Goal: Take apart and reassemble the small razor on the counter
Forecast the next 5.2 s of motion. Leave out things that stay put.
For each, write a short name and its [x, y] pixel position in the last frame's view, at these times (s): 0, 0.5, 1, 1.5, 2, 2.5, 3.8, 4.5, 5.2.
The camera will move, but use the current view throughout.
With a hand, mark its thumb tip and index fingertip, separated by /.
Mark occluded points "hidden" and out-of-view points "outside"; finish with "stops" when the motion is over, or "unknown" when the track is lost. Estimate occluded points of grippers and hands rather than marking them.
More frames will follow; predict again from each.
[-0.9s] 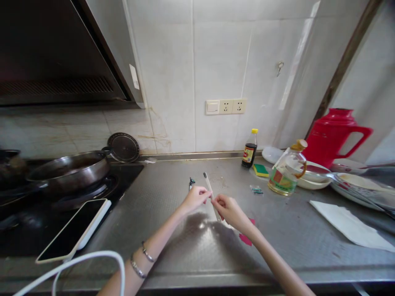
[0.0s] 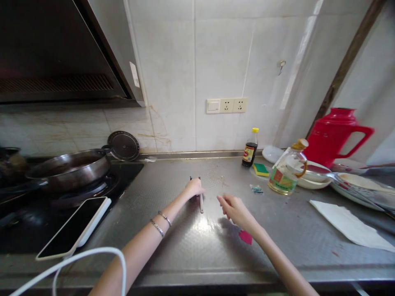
green razor cartridge in clear case: [257, 189] [257, 189] [257, 189] [256, 190] [255, 189] [229, 187] [207, 189] stops
left hand: [202, 193]/[201, 193] [200, 192]/[199, 189] [193, 185]/[191, 191] [197, 186]/[195, 192] [199, 185]/[199, 191] [216, 194]/[216, 180] [207, 195]/[204, 189] [207, 191]/[205, 184] [184, 187]/[186, 189]
right hand: [218, 197]/[221, 209] [222, 196]/[225, 208] [251, 190]/[247, 185] [262, 194]/[255, 183] [259, 193]/[256, 183] [234, 193]/[229, 177] [230, 198]/[224, 181] [229, 197]/[222, 181] [222, 178]/[218, 178]

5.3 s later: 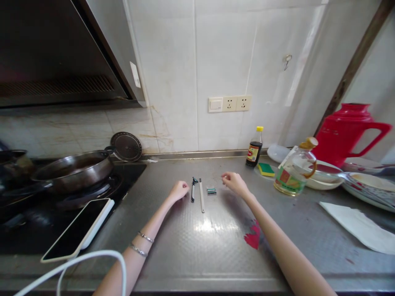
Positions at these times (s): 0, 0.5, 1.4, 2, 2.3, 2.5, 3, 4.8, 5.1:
black and silver razor handle: [193, 191] [193, 191] [194, 187] [198, 179] [203, 181] [204, 182] [206, 182] hidden [207, 193]
small green razor head: [195, 180] [195, 180] [195, 180] [201, 168] [208, 169] [209, 170] [210, 169] hidden [202, 180]
left hand: [187, 189]/[189, 191] [193, 190]/[191, 193] [194, 194]/[192, 194] [199, 187]/[196, 188] [205, 190]/[202, 190] [206, 191]/[204, 191] [207, 190]/[206, 192] [186, 179]/[191, 182] [194, 175]/[204, 178]
right hand: [225, 179]/[221, 179] [228, 184]/[225, 183] [226, 185]/[224, 184] [220, 182]/[216, 181] [210, 182]/[205, 182] stops

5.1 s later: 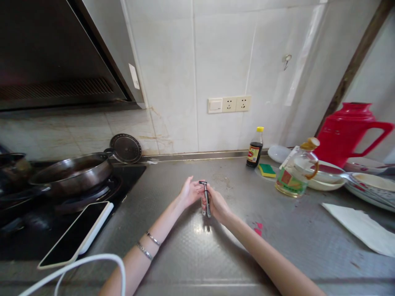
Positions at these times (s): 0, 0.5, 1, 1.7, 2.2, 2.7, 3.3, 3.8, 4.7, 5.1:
black and silver razor handle: [207, 200] [208, 199] [208, 199] [210, 198] [213, 195] [212, 195] [211, 192] [208, 190] [197, 180] [196, 179]
small green razor head: [202, 182] [202, 186] [201, 186] [203, 181] [191, 185] [191, 185] [191, 186] [191, 186] hidden hidden
left hand: [194, 176]/[204, 180] [196, 178]/[208, 181] [198, 179]/[208, 181] [200, 183]/[203, 184] [190, 185]/[192, 181] [189, 187]/[192, 188] [191, 178]/[193, 181] [195, 178]/[197, 181] [201, 184]/[200, 181] [200, 182]/[199, 179]
right hand: [207, 184]/[203, 193] [204, 186]/[203, 195] [203, 186]/[204, 196] [205, 184]/[204, 194] [210, 180]/[206, 190] [211, 181]/[206, 189] [207, 185]/[203, 186] [208, 184]/[209, 184] [209, 188]/[208, 183] [202, 196]/[202, 190]

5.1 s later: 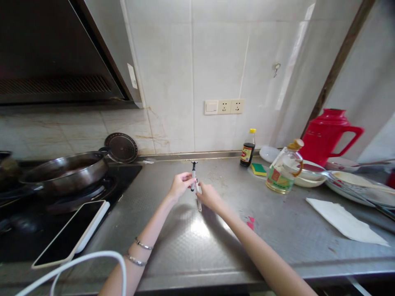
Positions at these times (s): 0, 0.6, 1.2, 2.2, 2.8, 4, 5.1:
black and silver razor handle: [193, 177] [194, 177] [195, 180] [198, 186] [197, 183] [199, 184] [201, 188]
white toothbrush: [198, 196] [198, 197] [219, 168] [215, 172] [218, 173] [216, 176] [222, 172]
left hand: [197, 180]/[196, 177] [198, 181]/[197, 178] [199, 183]/[196, 180] [201, 189]/[202, 185] [200, 188]/[201, 183] [200, 189]/[203, 185] [207, 190]/[205, 187]
right hand: [199, 193]/[199, 188] [198, 196]/[196, 188] [223, 172]/[218, 167] [227, 176]/[216, 172] [229, 178]/[219, 174] [226, 181]/[217, 177] [230, 180]/[222, 173]

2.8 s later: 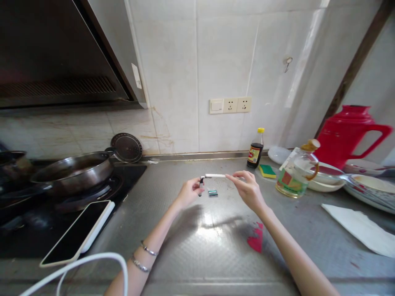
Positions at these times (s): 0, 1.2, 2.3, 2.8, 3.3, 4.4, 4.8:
black and silver razor handle: [201, 186] [203, 187] [206, 191] [207, 192] [206, 194] stops
left hand: [204, 190]/[205, 186] [205, 191]/[208, 188] [213, 193]/[210, 190] [214, 194]/[211, 192] [213, 196]/[210, 194] stops

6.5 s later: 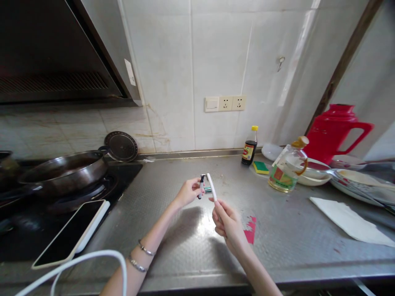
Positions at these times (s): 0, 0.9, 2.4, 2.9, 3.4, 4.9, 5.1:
black and silver razor handle: [201, 187] [200, 185] [202, 187] [201, 186] [200, 185] [195, 182] [196, 182]
white toothbrush: [215, 198] [209, 199] [210, 199] [208, 200] [208, 197] [207, 203] [212, 200]
left hand: [206, 190]/[205, 186] [205, 190]/[205, 184] [207, 191]/[206, 186] [208, 190]/[206, 184] [206, 189]/[205, 183] [199, 184]/[203, 182] [199, 184]/[203, 182]
right hand: [216, 201]/[210, 200] [210, 203]/[205, 202] [210, 203]/[205, 202] [208, 203]/[203, 203] [207, 200]/[203, 200] [210, 214]/[209, 196] [212, 212]/[211, 194]

